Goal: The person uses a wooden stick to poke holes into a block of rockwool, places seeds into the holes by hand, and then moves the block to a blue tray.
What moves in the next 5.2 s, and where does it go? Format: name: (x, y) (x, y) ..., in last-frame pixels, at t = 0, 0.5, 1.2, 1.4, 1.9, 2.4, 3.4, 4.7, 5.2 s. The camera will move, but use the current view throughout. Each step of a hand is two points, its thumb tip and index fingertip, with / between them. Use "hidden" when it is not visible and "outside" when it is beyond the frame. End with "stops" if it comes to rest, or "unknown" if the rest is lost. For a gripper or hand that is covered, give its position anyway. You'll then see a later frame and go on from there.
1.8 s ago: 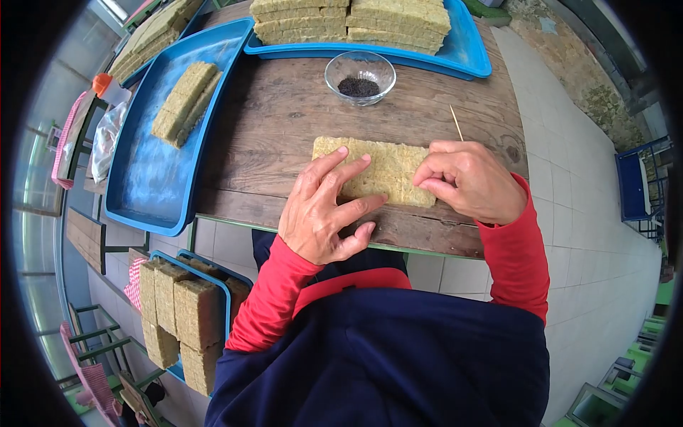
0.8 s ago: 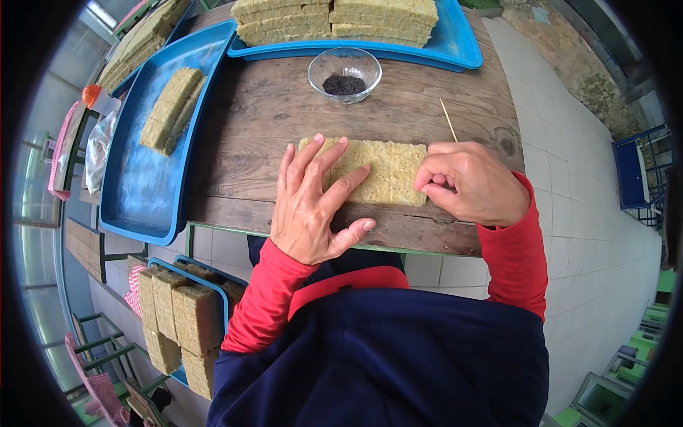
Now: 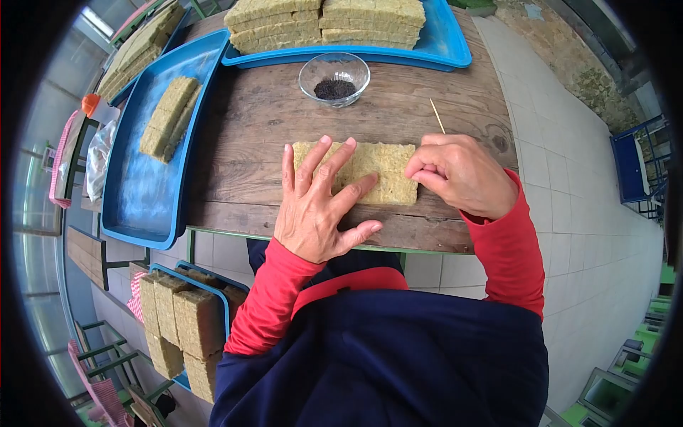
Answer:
thin wooden skewer stick: (441, 125) (441, 125) (441, 125) (441, 125) (449, 145) (458, 105) (473, 163) (465, 159) (462, 160)
right hand: (420, 172)/(414, 169) (418, 174)/(411, 172) (402, 159)/(396, 158) (402, 158)/(394, 155) (448, 148)/(467, 144) (466, 139)/(466, 128) (435, 171)/(431, 163) (426, 169)/(422, 165) (425, 170)/(420, 165)

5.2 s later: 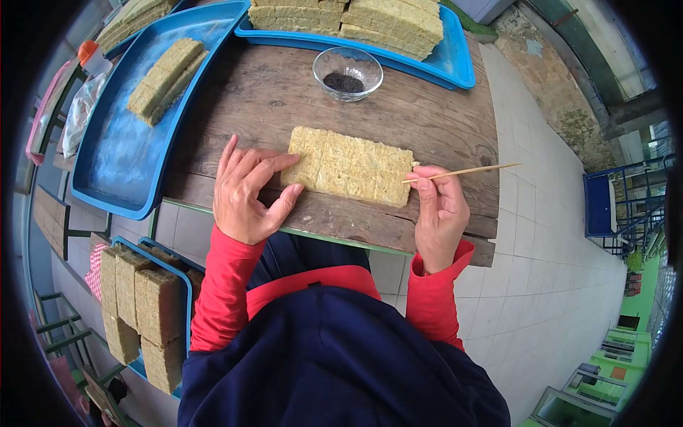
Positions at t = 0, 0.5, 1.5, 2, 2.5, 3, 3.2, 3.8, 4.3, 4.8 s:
thin wooden skewer stick: (462, 172) (461, 173) (450, 169) (460, 175) (471, 182) (457, 185) (456, 184) (446, 186) (445, 184) (445, 178)

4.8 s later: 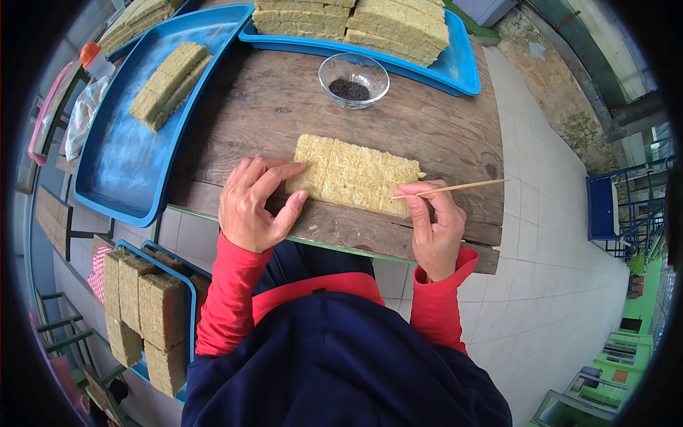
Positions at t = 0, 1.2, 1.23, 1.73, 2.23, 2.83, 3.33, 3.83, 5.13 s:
thin wooden skewer stick: (451, 188) (452, 186) (453, 187) (474, 189) (474, 184) (464, 180) (459, 177) (454, 174) (482, 192)
right hand: (407, 192)/(404, 189) (408, 192)/(406, 187) (408, 192)/(407, 187) (427, 188)/(423, 183) (434, 184)/(430, 179) (425, 185)/(421, 180) (420, 186)/(418, 180) (415, 187)/(412, 181) (434, 188)/(431, 181)

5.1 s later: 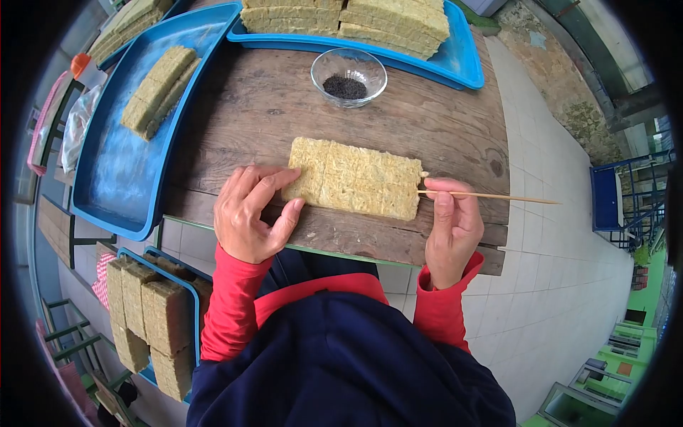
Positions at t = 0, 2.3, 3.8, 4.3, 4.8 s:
thin wooden skewer stick: (488, 195) (451, 197) stops
right hand: (437, 191)/(434, 183) (403, 199)/(401, 194) stops

